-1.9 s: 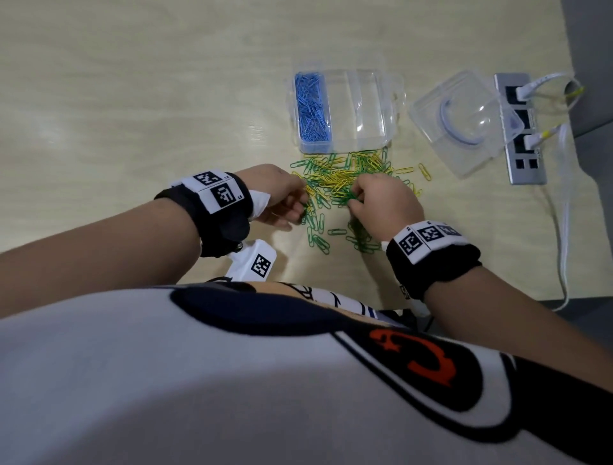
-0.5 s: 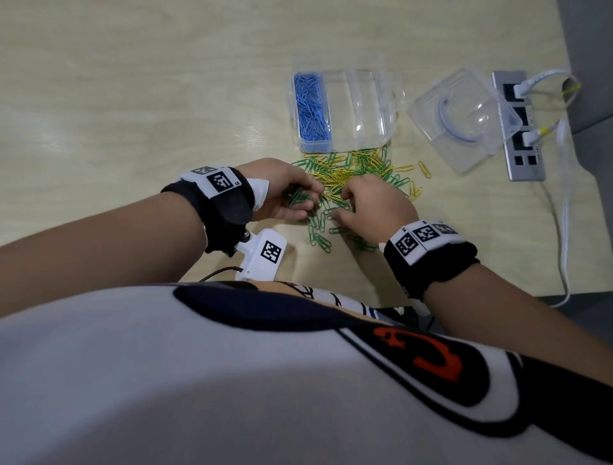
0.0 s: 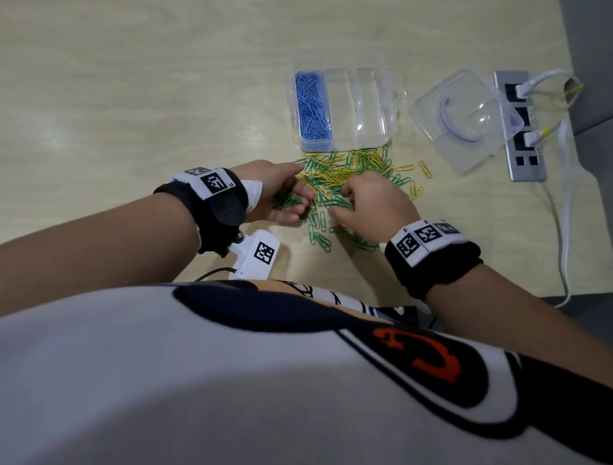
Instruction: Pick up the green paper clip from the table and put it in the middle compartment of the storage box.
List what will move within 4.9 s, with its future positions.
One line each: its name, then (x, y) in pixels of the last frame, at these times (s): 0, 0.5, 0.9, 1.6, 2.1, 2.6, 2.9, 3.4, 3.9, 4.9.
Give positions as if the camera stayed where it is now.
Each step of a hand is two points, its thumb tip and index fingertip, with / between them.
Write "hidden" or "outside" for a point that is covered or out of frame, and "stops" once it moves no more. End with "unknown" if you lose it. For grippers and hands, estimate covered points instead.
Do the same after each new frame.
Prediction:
bunch of green paper clips: (287, 200) (286, 208) (291, 206) (296, 215) (274, 213) (285, 220) (267, 216) (274, 220) (261, 212) (299, 219)
left hand: (304, 164)/(314, 196) (297, 167)/(309, 206) (305, 173)/(312, 202) (307, 183)/(317, 207) (286, 183)/(293, 207) (299, 191)/(306, 215) (279, 187)/(284, 208) (285, 188)/(294, 218) (270, 182)/(277, 204) (315, 193)/(319, 216)
right hand: (332, 206)/(345, 195) (349, 196)/(351, 199) (342, 184)/(340, 190) (307, 204)/(305, 201) (333, 224)/(334, 223) (299, 214)/(299, 213) (302, 230)/(323, 208) (320, 211)/(328, 210) (317, 229)/(301, 226) (313, 202)/(306, 196)

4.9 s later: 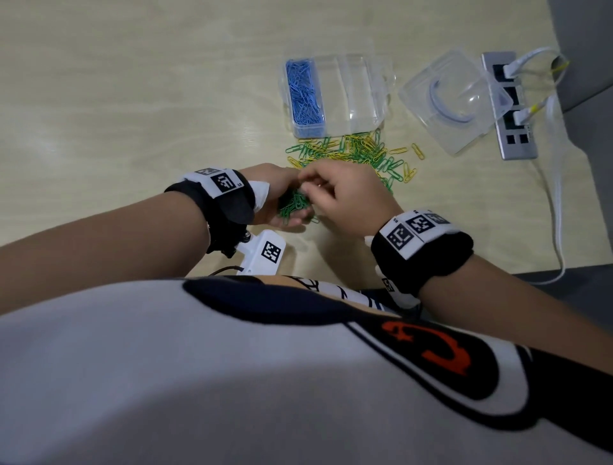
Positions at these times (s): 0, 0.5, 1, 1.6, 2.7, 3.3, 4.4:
bunch of green paper clips: (295, 203) (283, 200) (285, 202) (262, 191) (271, 198) (266, 197) (263, 191)
left hand: (310, 176)/(315, 199) (295, 173)/(301, 193) (298, 184)/(304, 197) (271, 166)/(279, 184) (282, 172)/(289, 193) (277, 180)/(283, 187) (269, 159)/(279, 184)
right hand: (308, 183)/(301, 178) (332, 208)/(333, 205) (297, 185)/(295, 188) (323, 187)/(328, 186) (335, 183)/(331, 178) (306, 201)/(314, 183) (304, 179)/(287, 168)

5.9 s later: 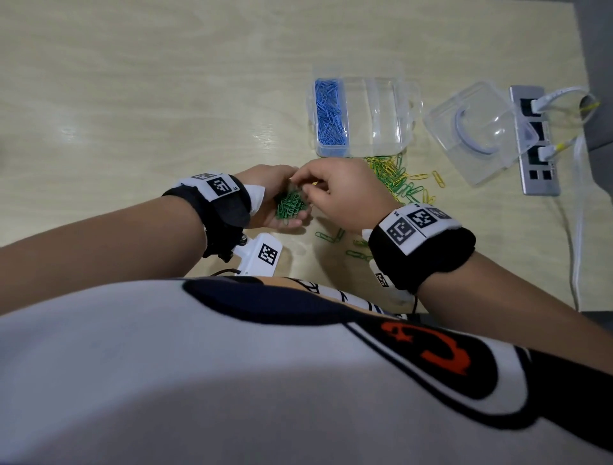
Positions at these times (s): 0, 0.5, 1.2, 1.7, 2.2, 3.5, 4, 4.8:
bunch of green paper clips: (291, 204) (285, 209) (293, 210) (300, 219) (315, 219) (327, 227) (324, 228) (314, 219)
left hand: (302, 180)/(312, 200) (290, 187)/(303, 206) (300, 186)/(310, 203) (311, 195)/(321, 217) (328, 196)/(335, 217) (341, 170)/(352, 229) (344, 173)/(351, 224) (332, 194)/(336, 216)
right hand: (307, 182)/(291, 177) (330, 197)/(332, 197) (318, 233)/(330, 221) (330, 210)/(327, 209) (393, 245)/(390, 246) (334, 202)/(335, 202) (333, 210)/(335, 207) (385, 188)/(377, 184)

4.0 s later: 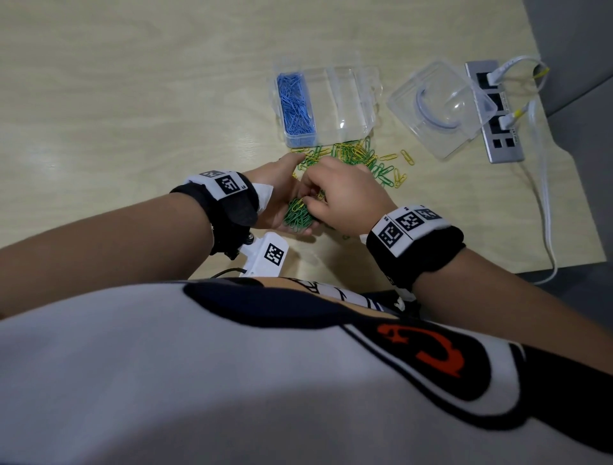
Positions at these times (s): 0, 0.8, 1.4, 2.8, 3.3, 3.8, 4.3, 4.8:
bunch of green paper clips: (300, 215) (289, 207) (292, 208) (294, 200) (288, 176) (296, 121) (329, 108) (327, 103)
left hand: (312, 158)/(325, 207) (304, 181)/(309, 201) (303, 196)/(313, 203) (309, 167)/(316, 196) (300, 138)/(310, 168) (293, 79)/(314, 109) (311, 40)/(321, 85) (328, 112)/(333, 123)
right hand: (305, 195)/(307, 193) (354, 169)/(346, 167) (368, 209)/(365, 192) (351, 160)/(359, 173) (341, 135)/(346, 149) (358, 110)/(349, 102) (366, 131)/(359, 115) (402, 162)/(394, 157)

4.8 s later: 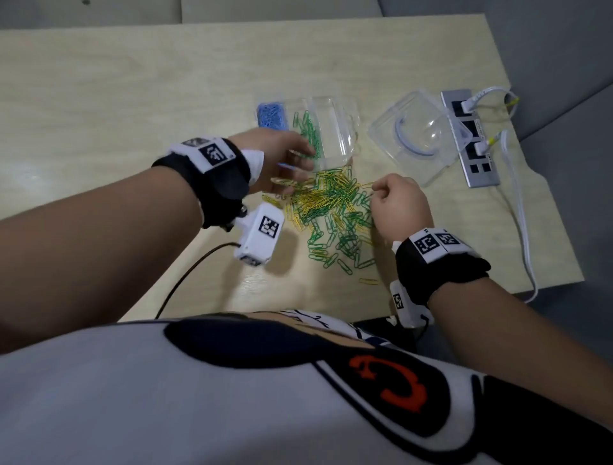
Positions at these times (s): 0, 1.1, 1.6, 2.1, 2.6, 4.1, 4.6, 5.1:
left hand: (308, 147)/(313, 157) (324, 202)/(330, 228) (324, 184)/(340, 221) (322, 185)/(337, 224) (319, 193)/(330, 227) (316, 181)/(330, 217) (315, 182)/(331, 213) (314, 191)/(325, 214)
right hand: (383, 192)/(375, 186) (364, 207)/(358, 209) (369, 227)/(377, 230) (356, 237)/(363, 238) (377, 212)/(358, 193) (362, 208)/(360, 205) (327, 195)/(331, 198) (356, 191)/(345, 187)

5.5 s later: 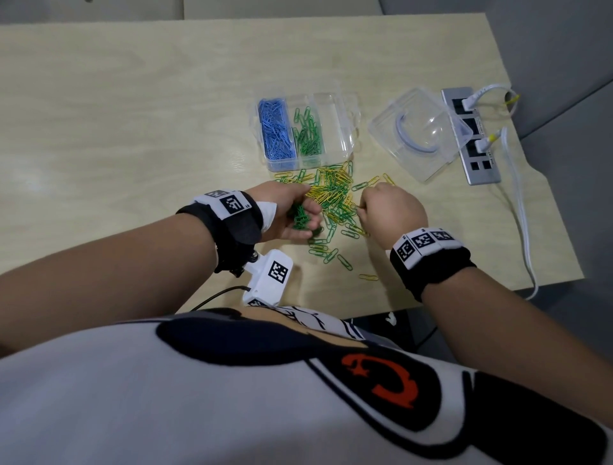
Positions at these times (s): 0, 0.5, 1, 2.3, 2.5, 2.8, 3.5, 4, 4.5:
bunch of green paper clips: (301, 218) (308, 217) (298, 216) (294, 218) (299, 218) (300, 218) (284, 215) (301, 214) (293, 212)
left hand: (310, 185)/(319, 209) (315, 178)/(324, 203) (304, 179)/(319, 209) (301, 180)/(314, 210) (303, 180)/(318, 212) (304, 182)/(316, 208) (278, 176)/(303, 211) (283, 168)/(313, 211) (289, 175)/(313, 205)
right hand: (361, 203)/(366, 203) (315, 200)/(312, 207) (353, 205)/(352, 208) (352, 207)/(348, 213) (353, 196)/(352, 205) (320, 199)/(311, 196) (335, 220)/(329, 217) (312, 193)/(305, 180) (345, 186)/(335, 186)

